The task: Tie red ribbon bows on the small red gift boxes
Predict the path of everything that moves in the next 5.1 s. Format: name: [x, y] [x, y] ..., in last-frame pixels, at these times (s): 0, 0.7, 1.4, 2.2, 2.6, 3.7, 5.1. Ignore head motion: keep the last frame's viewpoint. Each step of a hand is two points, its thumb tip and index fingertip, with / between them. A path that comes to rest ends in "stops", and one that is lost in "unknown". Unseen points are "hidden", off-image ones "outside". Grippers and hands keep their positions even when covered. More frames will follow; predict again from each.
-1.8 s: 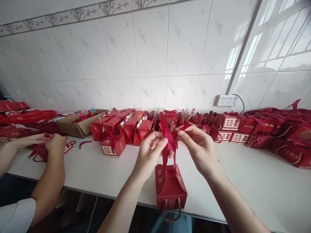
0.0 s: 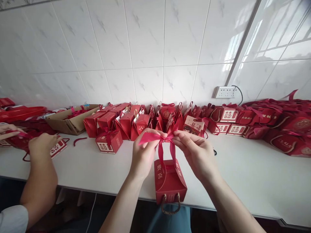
left hand: [161, 137]/[160, 138] [146, 147]/[146, 151] [129, 171]/[127, 175] [159, 168]/[152, 180] [158, 168]/[150, 180] [157, 172]/[147, 187] [166, 163]/[165, 168]
right hand: [179, 133]/[174, 134] [200, 141]/[206, 134] [220, 162]/[224, 155] [183, 166]/[192, 177] [184, 166]/[194, 179] [189, 173]/[196, 184] [170, 164]/[170, 165]

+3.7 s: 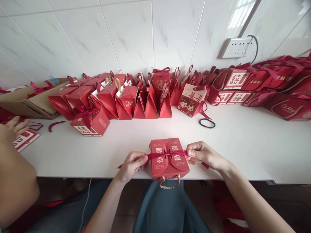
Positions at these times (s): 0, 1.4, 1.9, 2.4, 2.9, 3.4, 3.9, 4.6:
red gift box with ribbon and gold rope handles: [169, 159] [166, 168] [167, 168] [166, 163] [167, 168] [167, 167] stops
left hand: [149, 154]/[139, 168] [158, 147]/[157, 152] [159, 144]/[160, 151] [152, 134]/[151, 137] [155, 150]/[158, 154] [144, 154]/[149, 156] [161, 138]/[162, 141] [160, 147]/[163, 151]
right hand: [186, 151]/[192, 160] [164, 144]/[163, 145] [164, 147]/[161, 141] [164, 146]/[161, 148] [162, 145]/[160, 148] [163, 145]/[160, 148] [165, 146]/[159, 149] [166, 143]/[166, 146]

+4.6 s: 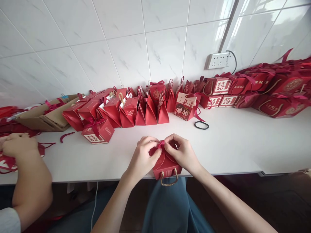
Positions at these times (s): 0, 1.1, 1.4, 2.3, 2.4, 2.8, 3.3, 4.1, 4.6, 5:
left hand: [159, 147]/[162, 150] [159, 144]/[162, 153] [159, 146]/[160, 158] [155, 154]/[158, 159] [153, 155]/[155, 161] [149, 157]/[150, 161] [154, 154]/[151, 166] [153, 160]/[152, 169] [153, 159]/[161, 148] [155, 158]/[159, 144]
right hand: [164, 143]/[164, 146] [171, 147]/[168, 149] [168, 147]/[165, 150] [173, 152]/[174, 156] [173, 153]/[175, 158] [175, 149]/[176, 152] [163, 153]/[160, 154] [150, 153]/[148, 156] [166, 136]/[173, 142] [169, 157]/[175, 162]

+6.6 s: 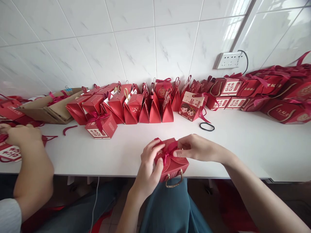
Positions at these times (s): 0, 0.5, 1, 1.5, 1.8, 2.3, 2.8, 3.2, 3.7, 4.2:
left hand: [160, 158]/[165, 145] [157, 157]/[150, 169] [155, 155]/[152, 166] [155, 155]/[152, 166] [154, 154]/[150, 165] [157, 140]/[157, 144] [163, 135]/[161, 133] [161, 135]/[162, 136] [166, 150]/[172, 146] [170, 159]/[174, 141]
right hand: [172, 153]/[186, 155] [177, 148]/[186, 156] [181, 144]/[189, 153] [183, 148]/[191, 155] [186, 147]/[191, 156] [178, 136]/[180, 140] [163, 136]/[162, 134] [163, 136]/[161, 135] [181, 143]/[193, 158] [184, 148]/[191, 159]

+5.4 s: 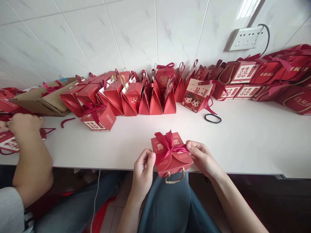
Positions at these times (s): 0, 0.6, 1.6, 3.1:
red gift box with ribbon and gold rope handles: [172, 154] [171, 154] [193, 157] [218, 169]
left hand: [154, 152]/[151, 165] [149, 142]/[153, 139] [171, 177]/[179, 182] [175, 147]/[174, 156]
right hand: [186, 143]/[192, 155] [182, 169]/[192, 146] [218, 180]/[221, 141] [217, 185]/[257, 144]

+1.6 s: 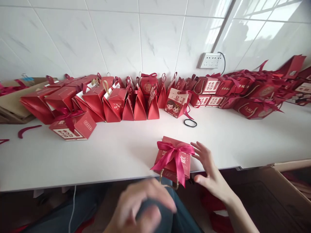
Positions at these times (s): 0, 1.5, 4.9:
red gift box with ribbon and gold rope handles: [173, 160] [192, 168] hidden
left hand: [152, 181]/[161, 186] [156, 152]/[155, 160] outside
right hand: [194, 178]/[196, 143] [193, 183]/[217, 143] unknown

